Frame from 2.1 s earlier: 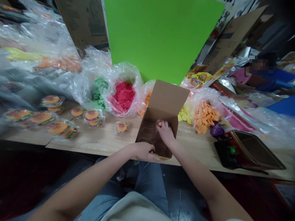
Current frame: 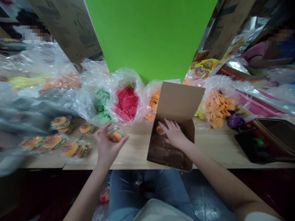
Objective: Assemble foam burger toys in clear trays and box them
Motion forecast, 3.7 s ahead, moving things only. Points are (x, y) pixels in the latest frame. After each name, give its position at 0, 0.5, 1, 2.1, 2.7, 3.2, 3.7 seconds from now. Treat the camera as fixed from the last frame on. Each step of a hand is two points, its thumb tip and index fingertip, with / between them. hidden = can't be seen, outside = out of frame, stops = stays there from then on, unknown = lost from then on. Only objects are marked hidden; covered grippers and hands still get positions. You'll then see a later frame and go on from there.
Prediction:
brown cardboard display box: (173, 134) (173, 134) (165, 129) stops
packaged toy burger 3: (115, 136) (158, 139) (154, 138) hidden hidden hidden hidden
packaged toy burger 4: (104, 136) (104, 136) (99, 137) (155, 139) (167, 140) hidden hidden
packaged toy burger 5: (86, 128) (86, 128) (86, 128) hidden (100, 138) (108, 140) (148, 125)
packaged toy burger 6: (53, 142) (53, 142) (53, 142) (53, 142) (48, 143) (55, 139) (76, 136)
left hand: (127, 136)/(112, 123) (166, 142)/(161, 129) (134, 166)/(133, 154) (95, 125)/(91, 124) (41, 143)/(41, 133) (58, 146)/(55, 137) (79, 143)/(77, 126)
right hand: (166, 136)/(160, 122) (182, 131)/(179, 120) (99, 145)/(99, 134) (152, 141)/(148, 133) (104, 141)/(93, 136) (113, 142)/(107, 130) (149, 135)/(144, 117)

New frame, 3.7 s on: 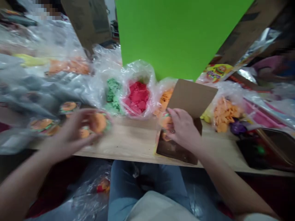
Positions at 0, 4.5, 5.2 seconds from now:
clear plastic divider tray: hidden (45, 131) (166, 116)
packaged toy burger 5: (166, 121) hidden (169, 150)
packaged toy burger 6: (99, 122) (176, 150) (176, 150)
left hand: (102, 130)/(101, 113) outside/(70, 141) (171, 132)/(153, 117)
right hand: (166, 131)/(164, 113) (158, 104)/(157, 83) (207, 137)/(211, 128)

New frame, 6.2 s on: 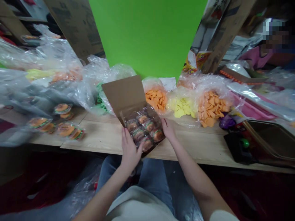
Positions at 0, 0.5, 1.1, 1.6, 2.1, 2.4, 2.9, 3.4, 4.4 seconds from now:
clear plastic divider tray: (143, 128) (136, 131) (137, 133) (135, 131) (135, 130) (134, 130) (134, 131) (134, 132) (132, 132)
left hand: (144, 143)/(128, 129) (127, 144)/(125, 132) (128, 142)/(129, 133) (127, 147)/(133, 137) (122, 150)/(128, 142) (123, 152)/(128, 143) (124, 155)/(126, 141) (122, 151)/(126, 143) (109, 156)/(106, 136)
right hand: (162, 120)/(159, 121) (148, 127)/(154, 113) (142, 128)/(144, 119) (147, 150)/(141, 135) (148, 148)/(142, 138) (149, 152)/(144, 138) (132, 128)/(136, 117) (124, 118)/(126, 113) (140, 144)/(140, 130)

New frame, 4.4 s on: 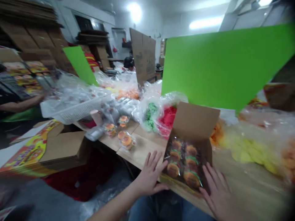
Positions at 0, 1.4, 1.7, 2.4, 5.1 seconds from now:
packaged toy burger 7: (124, 120) (196, 132) (194, 141) (196, 143) (196, 143)
packaged toy burger 8: (124, 125) hidden (137, 113) (182, 138) (180, 138)
packaged toy burger 9: (124, 138) (124, 138) (124, 138) (124, 138) (185, 132)
packaged toy burger 10: (110, 128) (110, 128) (110, 128) (110, 128) (152, 128)
left hand: (166, 184)/(167, 159) (138, 119)/(134, 118) (142, 111)/(141, 107) (186, 142)/(184, 133) (155, 135)/(154, 118)
right hand: (201, 184)/(204, 166) (196, 129)/(196, 124) (198, 142)/(195, 132) (226, 157)/(218, 150) (179, 135)/(179, 124)

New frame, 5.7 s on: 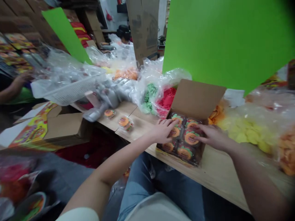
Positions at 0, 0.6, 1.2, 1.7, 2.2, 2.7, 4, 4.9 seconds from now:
packaged toy burger 11: (124, 122) (124, 122) (124, 122) (121, 122) (168, 133) (183, 154) (190, 152) (192, 153)
packaged toy burger 12: (110, 114) (110, 114) (104, 113) (110, 117) (114, 119) (117, 118) (171, 142) (171, 144)
left hand: (171, 137)/(178, 120) (176, 143)/(178, 128) (107, 115)/(102, 110) (116, 116)/(108, 113) (114, 123)/(111, 113) (117, 122)/(119, 112) (164, 146)/(177, 132) (170, 138)/(174, 130)
right hand: (192, 136)/(191, 129) (190, 138)/(188, 127) (200, 135)/(194, 130) (118, 129)/(121, 112) (164, 131)/(163, 121) (179, 161)/(185, 139) (191, 157)/(191, 140) (199, 156)/(199, 143)

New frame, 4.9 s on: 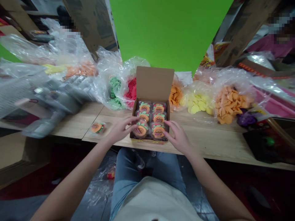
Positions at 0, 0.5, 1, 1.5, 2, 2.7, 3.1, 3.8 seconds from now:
left hand: (138, 125)/(141, 117) (139, 133)/(135, 120) (144, 138)/(142, 123) (134, 135)/(131, 129) (133, 138)/(135, 136) (144, 146)/(146, 142) (165, 140)/(167, 137) (166, 139)/(166, 138)
right hand: (164, 132)/(163, 122) (162, 134)/(162, 122) (163, 139)/(167, 125) (167, 137)/(170, 129) (165, 140)/(164, 139) (169, 141)/(166, 137) (176, 136)/(171, 132) (171, 133)/(170, 133)

